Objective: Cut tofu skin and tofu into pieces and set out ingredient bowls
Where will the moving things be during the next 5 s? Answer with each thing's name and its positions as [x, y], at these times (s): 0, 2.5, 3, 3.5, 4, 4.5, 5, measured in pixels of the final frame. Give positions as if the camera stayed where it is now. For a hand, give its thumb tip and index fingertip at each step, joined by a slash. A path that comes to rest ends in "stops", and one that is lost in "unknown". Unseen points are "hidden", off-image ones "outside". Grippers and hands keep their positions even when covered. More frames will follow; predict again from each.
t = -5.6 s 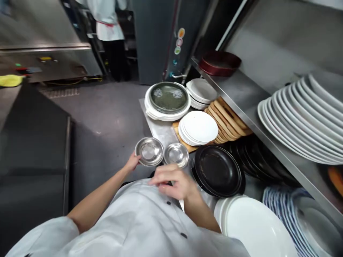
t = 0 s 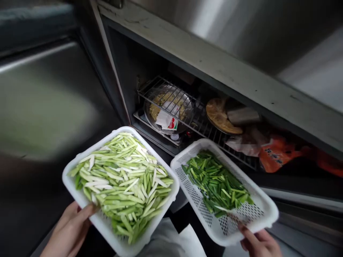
white basket of pale green sliced stalks: [122, 187] [227, 209] [205, 190] [189, 139] [179, 90] hidden hidden
white basket of dark green cut leaves: [222, 190] hidden hidden hidden [167, 104] hidden hidden
clear plastic container with green clips: hidden hidden hidden [75, 226] [117, 204] hidden hidden
clear plastic container lid: hidden hidden hidden [78, 206] [119, 185] hidden hidden
clump of chopped brown food: hidden hidden hidden [42, 228] [83, 209] hidden hidden
right hand: [226, 220]/[231, 222] outside [229, 252]/[223, 250] [211, 174]/[216, 177] [192, 117]/[193, 120] unknown

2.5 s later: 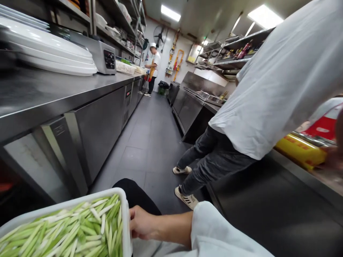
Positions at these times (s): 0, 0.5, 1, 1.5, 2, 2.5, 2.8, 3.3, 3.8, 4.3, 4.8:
white basket of pale green sliced stalks: [67, 232] outside hidden hidden hidden hidden hidden hidden hidden hidden hidden
right hand: [117, 234]/[121, 228] [93, 235]/[99, 231] outside unknown

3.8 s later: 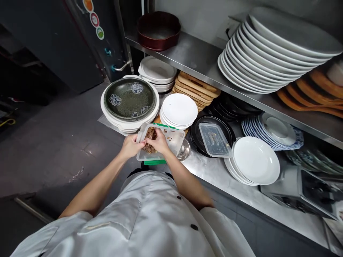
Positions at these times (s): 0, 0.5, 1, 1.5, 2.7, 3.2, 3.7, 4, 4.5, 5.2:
clear plastic container with green clips: [160, 143] [166, 132] [178, 126] [181, 125] [139, 110] [143, 110] [160, 119] [177, 123] [178, 121] [179, 120]
clump of chopped brown food: [151, 139] [161, 122] [177, 115] [195, 112] [180, 143] [182, 146] stops
left hand: [144, 142]/[142, 144] [155, 125]/[151, 129] [167, 116]/[161, 122] [165, 115]/[160, 122] [121, 109]/[121, 111] [126, 108]/[124, 112] [139, 113]/[134, 120] [160, 114]/[154, 121] [164, 115]/[155, 121] [162, 111]/[152, 119]
right hand: [145, 139]/[149, 129] [153, 133]/[161, 119] [163, 125]/[170, 115] [182, 121]/[190, 115] [176, 145]/[178, 140] [177, 139]/[177, 137] [185, 140]/[184, 134] [165, 121]/[162, 113] [174, 120]/[173, 116] [176, 129]/[176, 131]

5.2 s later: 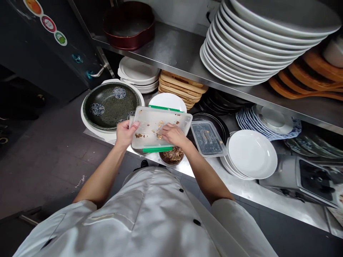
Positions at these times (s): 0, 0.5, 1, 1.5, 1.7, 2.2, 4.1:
clear plastic container with green clips: [161, 129] [161, 130] [161, 133] [158, 129] [159, 127] [161, 130] [145, 172]
clear plastic container lid: [208, 138] [208, 138] [208, 138] [208, 138] [208, 138] [208, 138] [145, 160]
left hand: [139, 123]/[131, 132] [144, 123]/[136, 130] [151, 130]/[141, 137] [152, 134]/[139, 140] [152, 135]/[139, 141] [152, 140]/[137, 145] [113, 183]/[118, 183]
right hand: [163, 136]/[163, 138] [151, 140]/[150, 142] [162, 132]/[161, 130] [162, 129]/[166, 129] [157, 133]/[159, 134] [174, 146]/[172, 149] [158, 139]/[161, 138]

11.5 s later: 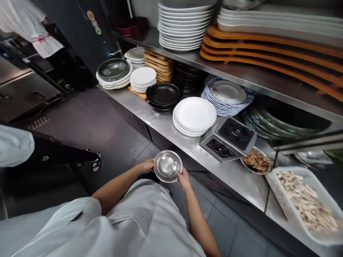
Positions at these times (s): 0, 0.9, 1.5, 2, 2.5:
larger steel bowl: [168, 166] [145, 115] [149, 110] hidden hidden
steel fridge door: hidden [124, 120] [108, 114] stops
left hand: [158, 166]/[159, 163] [126, 129]/[129, 128] [119, 124]/[119, 123] [135, 117]/[135, 119] [133, 116]/[133, 117]
right hand: [175, 170]/[177, 170] [140, 110]/[143, 113] [131, 126]/[133, 128] [146, 124]/[148, 123] [150, 125]/[152, 124]

